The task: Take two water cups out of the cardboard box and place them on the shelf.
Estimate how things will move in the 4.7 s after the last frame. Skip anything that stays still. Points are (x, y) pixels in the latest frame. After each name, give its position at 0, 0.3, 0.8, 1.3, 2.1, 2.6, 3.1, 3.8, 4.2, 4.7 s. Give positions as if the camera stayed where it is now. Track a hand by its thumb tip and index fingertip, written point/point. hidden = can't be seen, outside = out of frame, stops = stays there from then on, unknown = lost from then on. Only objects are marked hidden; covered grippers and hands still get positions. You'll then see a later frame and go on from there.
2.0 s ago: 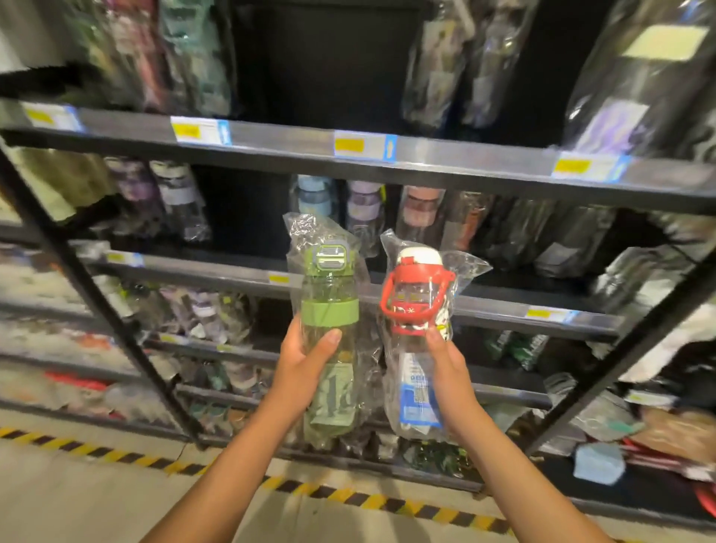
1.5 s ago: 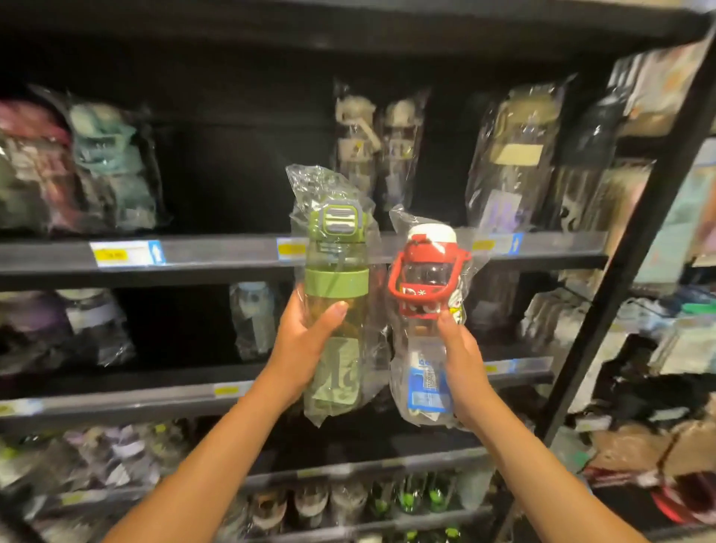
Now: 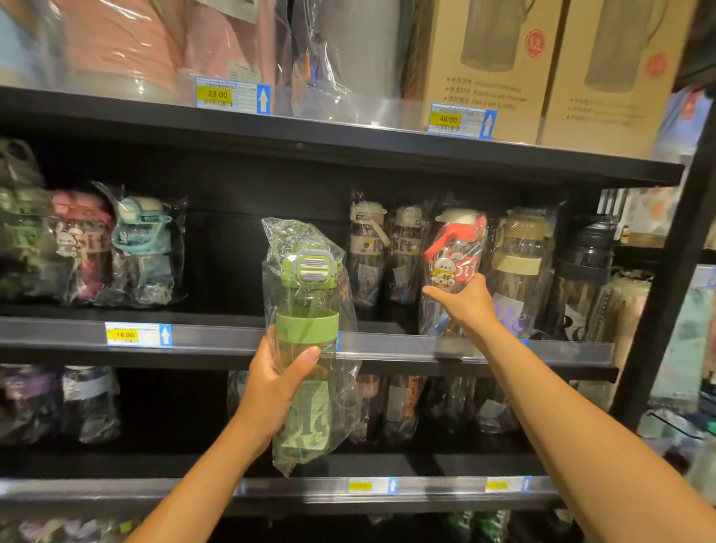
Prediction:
green-lidded bottle in plastic wrap: (307, 349) (308, 341) (347, 236) (389, 264) (394, 269) (398, 268) (398, 269) (401, 268) hidden hidden
left hand: (321, 353)/(303, 320) (319, 343)/(306, 312) (381, 265)/(352, 236) (410, 287)/(386, 256) (417, 283)/(387, 260) (419, 284)/(389, 262) (422, 289)/(384, 269) (487, 445)/(472, 378) outside outside
right hand: (422, 284)/(451, 280) (423, 286)/(461, 278) (452, 365)/(473, 330) (456, 379)/(474, 333) (427, 312)/(473, 299) (437, 315)/(473, 309) (435, 320)/(485, 302) (532, 439)/(558, 408) outside outside

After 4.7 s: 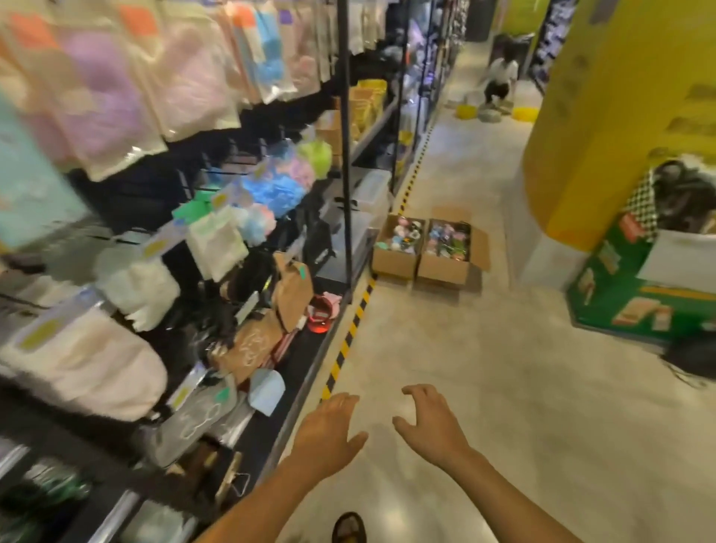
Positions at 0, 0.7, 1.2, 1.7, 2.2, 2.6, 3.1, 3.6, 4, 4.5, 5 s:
mint green bottle with lettering: (381, 247) (381, 247) (381, 247) (381, 247) (381, 247) (381, 247) (381, 247) (385, 247) (383, 233) stops
left hand: (368, 429)/(356, 390) (394, 306)/(394, 288) (408, 225)/(405, 213) (401, 188)/(400, 183) (400, 189)/(398, 191) (394, 214)/(391, 215) (388, 242)/(385, 237) (388, 248)/(381, 244) (388, 234)/(377, 232) (381, 235)/(372, 231) (384, 230)/(373, 232)
right hand: (394, 415)/(402, 389) (426, 305)/(433, 292) (436, 220)/(438, 213) (428, 179)/(431, 174) (421, 183)/(422, 183) (411, 208)/(410, 208) (403, 235)/(403, 235) (405, 238)/(404, 237) (400, 237)/(400, 236) (393, 245)/(393, 240) (392, 245)/(393, 241)

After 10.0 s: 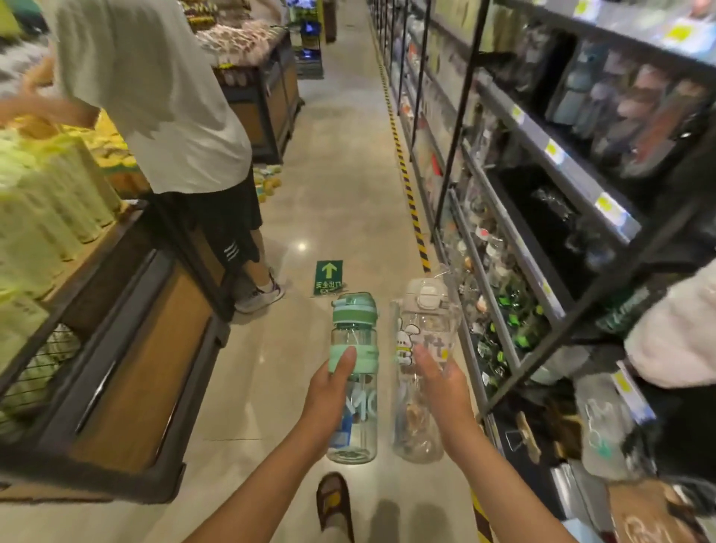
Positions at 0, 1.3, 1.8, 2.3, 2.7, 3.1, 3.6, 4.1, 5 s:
mint green bottle with lettering: (354, 377) (388, 134) (433, 101) (476, 85) (489, 64) (505, 5) outside stops
clear bottle with cream lid and rabbit print: (423, 369) (428, 145) (462, 112) (501, 99) (507, 81) (531, 34) outside outside outside
left hand: (352, 351)/(363, 357) (388, 125)/(391, 145) (434, 96)/(436, 114) (477, 93)/(482, 91) (491, 68)/(505, 80) (511, 2)/(531, 20) outside outside outside
right hand: (414, 346)/(417, 344) (429, 128)/(437, 143) (461, 106)/(462, 107) (501, 95)/(507, 97) (501, 77)/(519, 85) (522, 30)/(542, 34) outside outside outside

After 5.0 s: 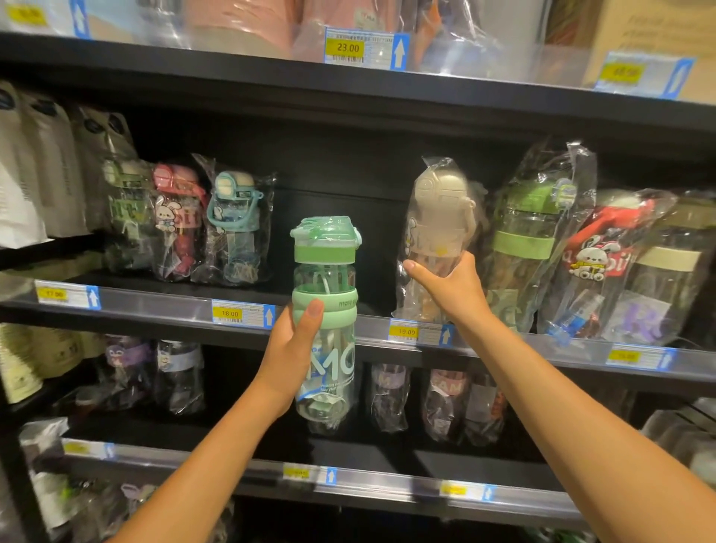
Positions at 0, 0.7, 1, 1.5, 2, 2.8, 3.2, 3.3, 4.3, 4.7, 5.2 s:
mint green bottle with lettering: (324, 322) (348, 202) (358, 239) (357, 245) (370, 247) (383, 249) (391, 248) (391, 248) hidden hidden hidden
left hand: (324, 300)/(327, 290) (369, 244)/(348, 205) (370, 267)/(350, 236) (366, 273)/(349, 249) (379, 275)/(360, 251) (393, 280)/(366, 249) (398, 319)/(360, 261) (427, 336)/(393, 276) outside outside outside
right hand: (405, 264)/(442, 253) (409, 283)/(455, 252) (410, 284)/(446, 259) (411, 286)/(447, 260) (422, 286)/(458, 262) (416, 285)/(477, 243) (468, 322)/(493, 273) (500, 344)/(514, 296) outside outside outside

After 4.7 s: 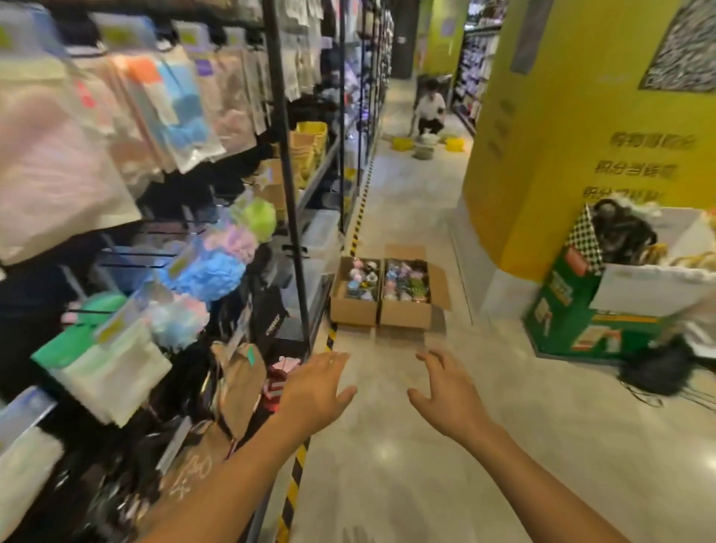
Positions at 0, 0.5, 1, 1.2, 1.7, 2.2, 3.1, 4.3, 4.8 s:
blue-lidded bottle in plastic wrap: (354, 286) (354, 286) (354, 286) (354, 286) (354, 286) (354, 286) (355, 285) (337, 265) (340, 254)
pale pink-lidded bottle in plastic wrap: hidden (358, 279) (358, 279) (358, 279) (358, 279) (358, 279) (358, 279) (356, 277) (358, 260)
left hand: (356, 385)/(345, 352) (378, 342)/(374, 325) (376, 296)/(370, 288) (369, 277)/(365, 270) (362, 240)/(362, 236) (358, 248)/(356, 243) (359, 286)/(351, 283) (340, 267)/(330, 264) (344, 255)/(334, 253)
right hand: (408, 388)/(419, 353) (411, 335)/(418, 319) (401, 289)/(403, 282) (392, 270)/(395, 266) (381, 233)/(383, 231) (370, 241)/(372, 242) (367, 275)/(366, 273) (356, 276)/(362, 275) (357, 258)/(364, 258)

